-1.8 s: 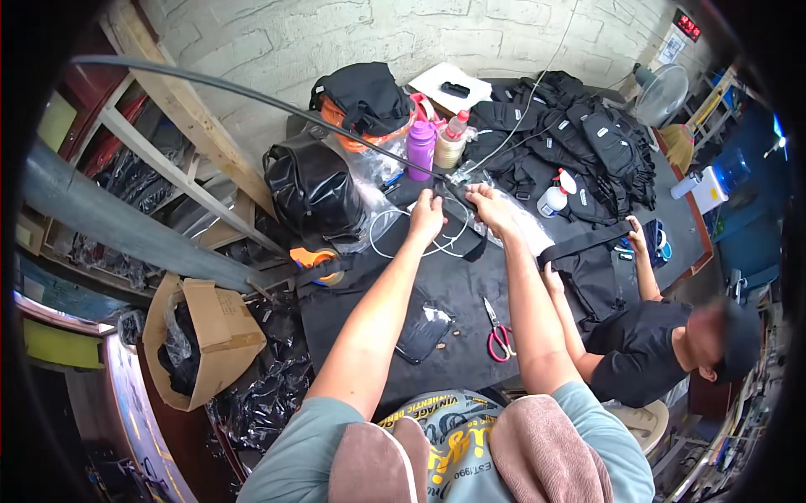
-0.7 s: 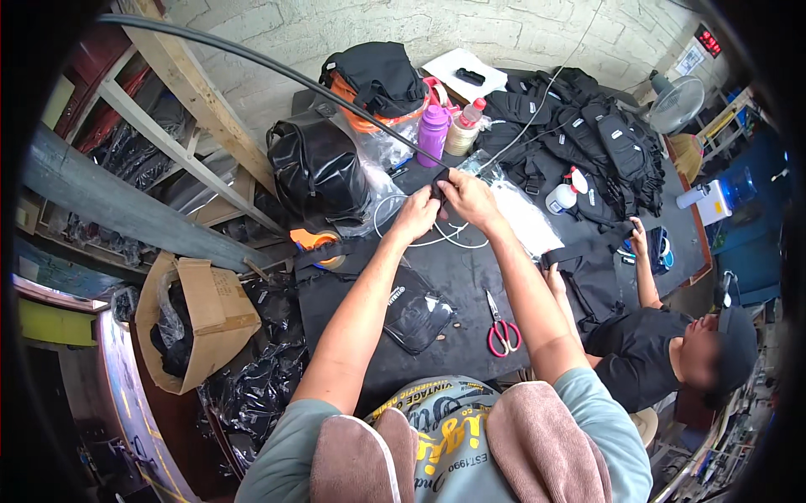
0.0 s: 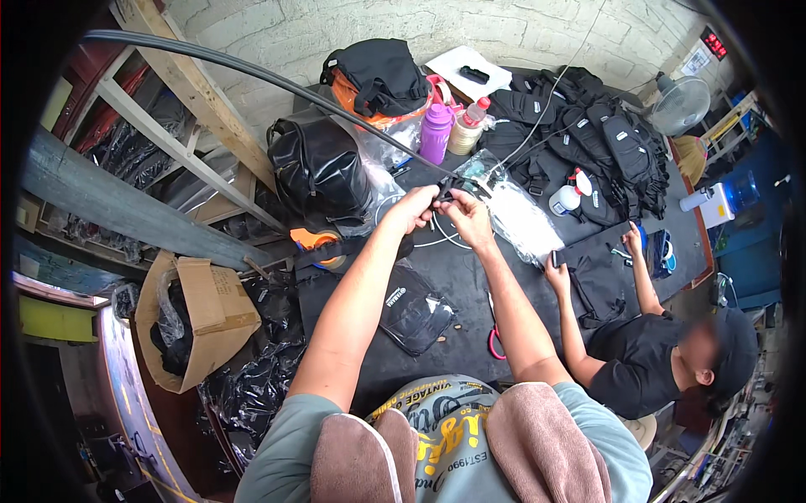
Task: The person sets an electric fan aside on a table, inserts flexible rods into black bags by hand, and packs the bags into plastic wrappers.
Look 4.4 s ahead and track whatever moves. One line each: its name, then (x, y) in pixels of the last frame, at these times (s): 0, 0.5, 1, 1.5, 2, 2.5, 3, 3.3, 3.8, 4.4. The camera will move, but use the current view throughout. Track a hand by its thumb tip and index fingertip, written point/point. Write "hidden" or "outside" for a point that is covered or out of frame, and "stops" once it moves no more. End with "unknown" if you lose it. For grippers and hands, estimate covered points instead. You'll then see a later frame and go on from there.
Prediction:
long black fabric strip: (445, 192) (447, 179) (457, 169) (462, 161) (462, 135) (378, 106) (277, 108) (225, 135) (273, 92) (278, 144)
left hand: (437, 187)/(436, 202) (443, 173)/(434, 187) (452, 163)/(446, 176) (453, 144)/(451, 150) (415, 136)/(411, 138) (298, 129)/(297, 133) (249, 164)/(251, 167) (210, 141)/(215, 138) (167, 97)/(171, 93) (203, 60)/(214, 62)
right hand: (449, 201)/(444, 199) (448, 192)/(448, 183) (459, 182)/(464, 176) (465, 173)/(469, 183) (512, 171)/(503, 183) (458, 169)/(453, 180) (316, 72)/(306, 78) (224, 119)/(231, 137) (233, 34)/(244, 36) (200, 55)/(195, 69)

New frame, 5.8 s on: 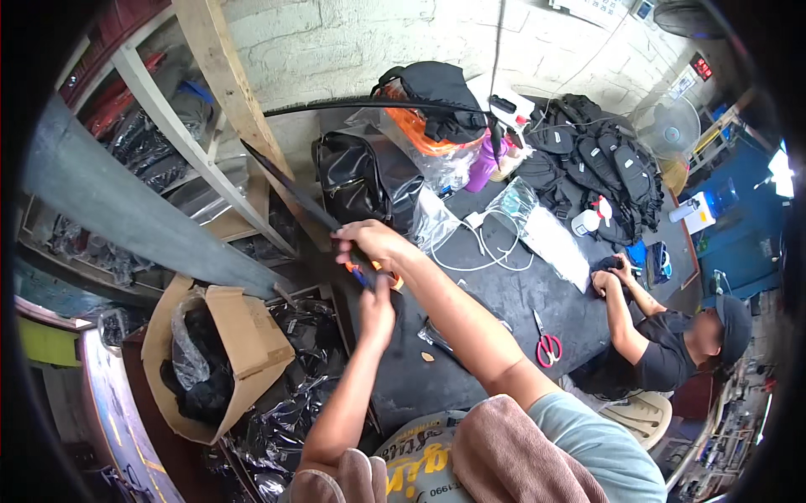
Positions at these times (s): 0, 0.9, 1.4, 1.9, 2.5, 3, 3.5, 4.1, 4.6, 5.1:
long black fabric strip: (302, 199) (392, 154) (367, 129) (354, 113) (343, 111) (379, 121) (373, 113) (391, 109) (381, 106) (379, 87)
long dark cable: (497, 57) (497, 57) (426, 84) (420, 63) (414, 91) (423, 85) (422, 66) (445, 50) (454, 55) (483, 60)
left hand: (379, 273)/(392, 278) (486, 132)/(480, 134) (454, 144)/(444, 132) (435, 108)/(428, 96) (420, 108)/(418, 100) (450, 136)/(452, 128) (437, 136)/(431, 129) (458, 141)/(454, 129) (490, 94)/(489, 92) (478, 60)/(476, 55)
right hand: (340, 230)/(334, 238) (521, 187)/(511, 194) (482, 107)/(467, 110) (447, 65)/(435, 72) (459, 64)/(451, 78) (474, 145)/(458, 146) (442, 119)/(445, 117) (469, 114)/(462, 114) (490, 116)/(500, 121) (544, 107)/(545, 114)

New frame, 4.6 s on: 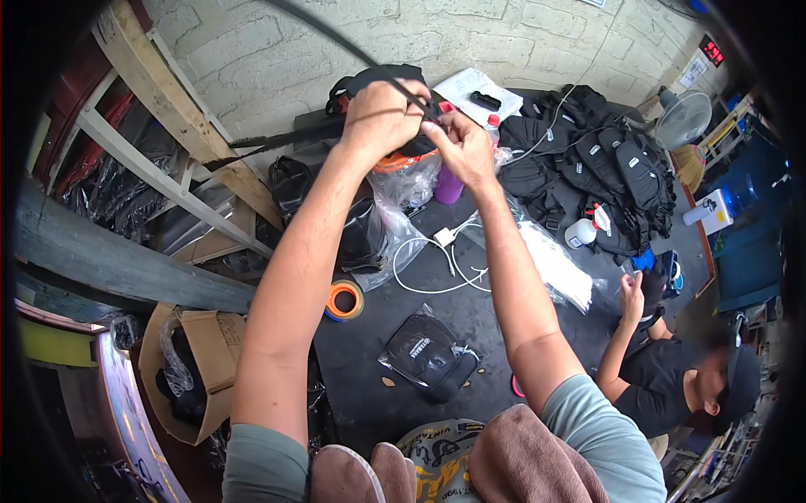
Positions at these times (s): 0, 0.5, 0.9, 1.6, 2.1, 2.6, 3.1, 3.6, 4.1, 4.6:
long black fabric strip: (302, 136) (299, 116) (306, 101) (283, 148) (300, 145) (314, 132) (328, 124) (330, 116) (328, 112) (322, 122)
long dark cable: (371, 63) (424, 60) (440, 32) (356, 72) (382, 49) (422, 60) (431, 60) stops
left hand: (422, 101)/(425, 98) (408, 61)/(409, 55) (403, 55)/(401, 51) (359, 111)/(359, 103) (378, 80)/(367, 76) (415, 96)/(413, 93) (428, 112)/(426, 120) (433, 107)/(428, 110) (431, 105)/(428, 111) (416, 103)/(412, 99)
right hand: (432, 125)/(451, 128) (512, 104)/(516, 113) (474, 70)/(480, 70) (433, 120)/(447, 101) (398, 80)/(402, 74) (438, 90)/(443, 81) (424, 125)/(440, 122) (425, 119)/(427, 121) (411, 112)/(407, 117) (434, 105)/(437, 113)

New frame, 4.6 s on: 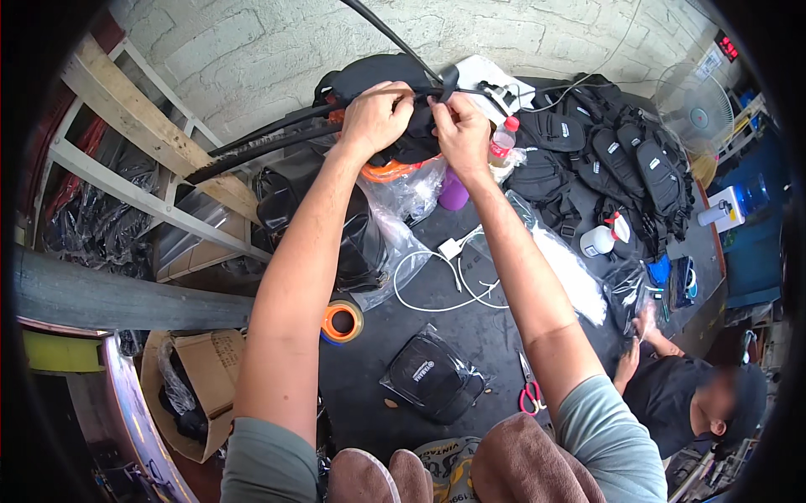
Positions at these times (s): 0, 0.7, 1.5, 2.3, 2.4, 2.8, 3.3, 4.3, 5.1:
long black fabric strip: (302, 128) (301, 125) (285, 134) (269, 148) (262, 151) (257, 152) (256, 164) (268, 152) (261, 161)
left hand: (413, 100)/(408, 95) (416, 96)/(410, 94) (419, 99)/(404, 105) (412, 118)/(395, 130) (410, 122)/(389, 133) (418, 123)/(396, 127) (394, 127)/(368, 143) (380, 118)/(383, 130) (386, 133)/(379, 125)
right hand: (434, 102)/(439, 111) (420, 104)/(429, 92) (412, 120)/(435, 108) (405, 140)/(436, 125) (407, 142)/(431, 132) (412, 158)/(429, 158) (425, 171)/(439, 171) (408, 144)/(408, 127) (405, 136)/(402, 126)

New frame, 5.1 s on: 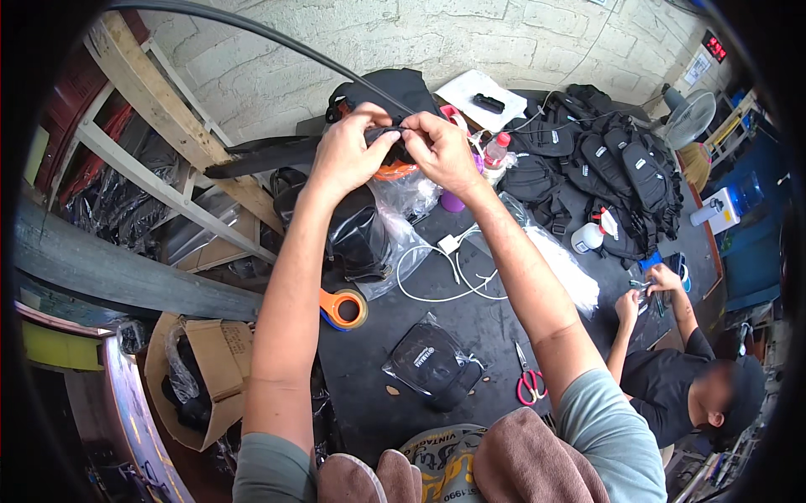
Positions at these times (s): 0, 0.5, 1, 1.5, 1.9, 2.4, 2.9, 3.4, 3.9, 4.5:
long black fabric strip: (287, 152) (291, 146) (292, 144) (294, 124) (321, 96) (341, 86) (316, 90) (323, 104) (323, 106) (304, 115)
long dark cable: (350, 74) (350, 74) (350, 74) (403, 59) (389, 48) (401, 53) (399, 55) (393, 60) (378, 59) (324, 104)
black fabric bag with straps: (384, 104) (384, 104) (384, 104) (384, 104) (384, 104) (384, 104) (384, 104) (384, 115) (389, 121) (390, 130)
left hand: (393, 133)/(387, 127) (393, 130)/(394, 138) (368, 131)/(364, 123) (395, 33)/(384, 53) outside/(349, 12) (360, 56)/(358, 55) (325, 98)/(325, 94) (332, 127)/(331, 112) (329, 128)/(325, 107) (273, 190)/(266, 171)
right hand: (409, 136)/(406, 128) (406, 138)/(407, 126) (437, 137)/(438, 129) (424, 88)/(429, 80) (419, 60)/(420, 55) (418, 66)/(416, 62) (423, 55)/(429, 49) (431, 68)/(434, 57) (444, 81)/(455, 69) (450, 102)/(460, 66)

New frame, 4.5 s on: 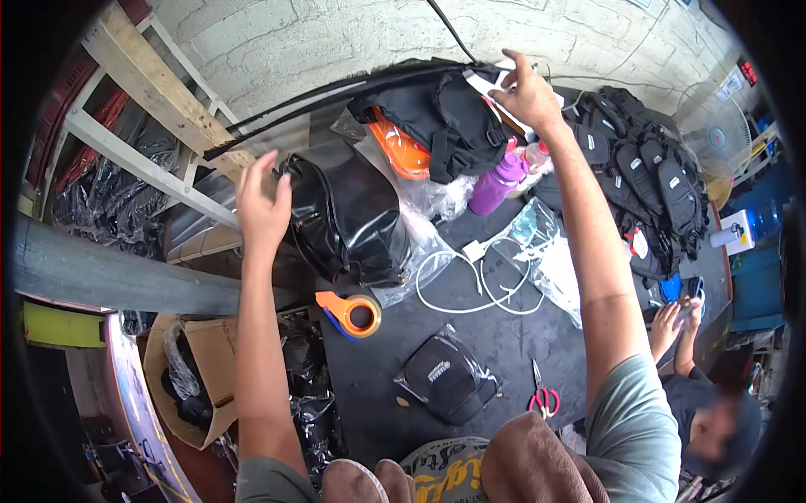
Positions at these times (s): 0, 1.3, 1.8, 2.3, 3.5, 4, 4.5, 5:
black pouch in clear wrapper: (447, 376) (462, 362) (466, 369) stops
second black fabric strip: hidden hidden hidden hidden (138, 373) outside (522, 444) (436, 451)
left hand: (285, 178)/(277, 155) (401, 442)/(400, 433) (385, 475)/(382, 470) (199, 407)/(196, 402) (131, 372)/(125, 365) (387, 482)/(393, 474) (355, 479)/(356, 471) (400, 471)/(408, 437)
right hand: (494, 92)/(509, 53) (471, 388)/(502, 364) (406, 412)/(404, 407) (370, 410)/(373, 406) (425, 425)/(425, 414) (418, 492)/(407, 444) (650, 386)/(640, 386) (475, 463)/(468, 457)

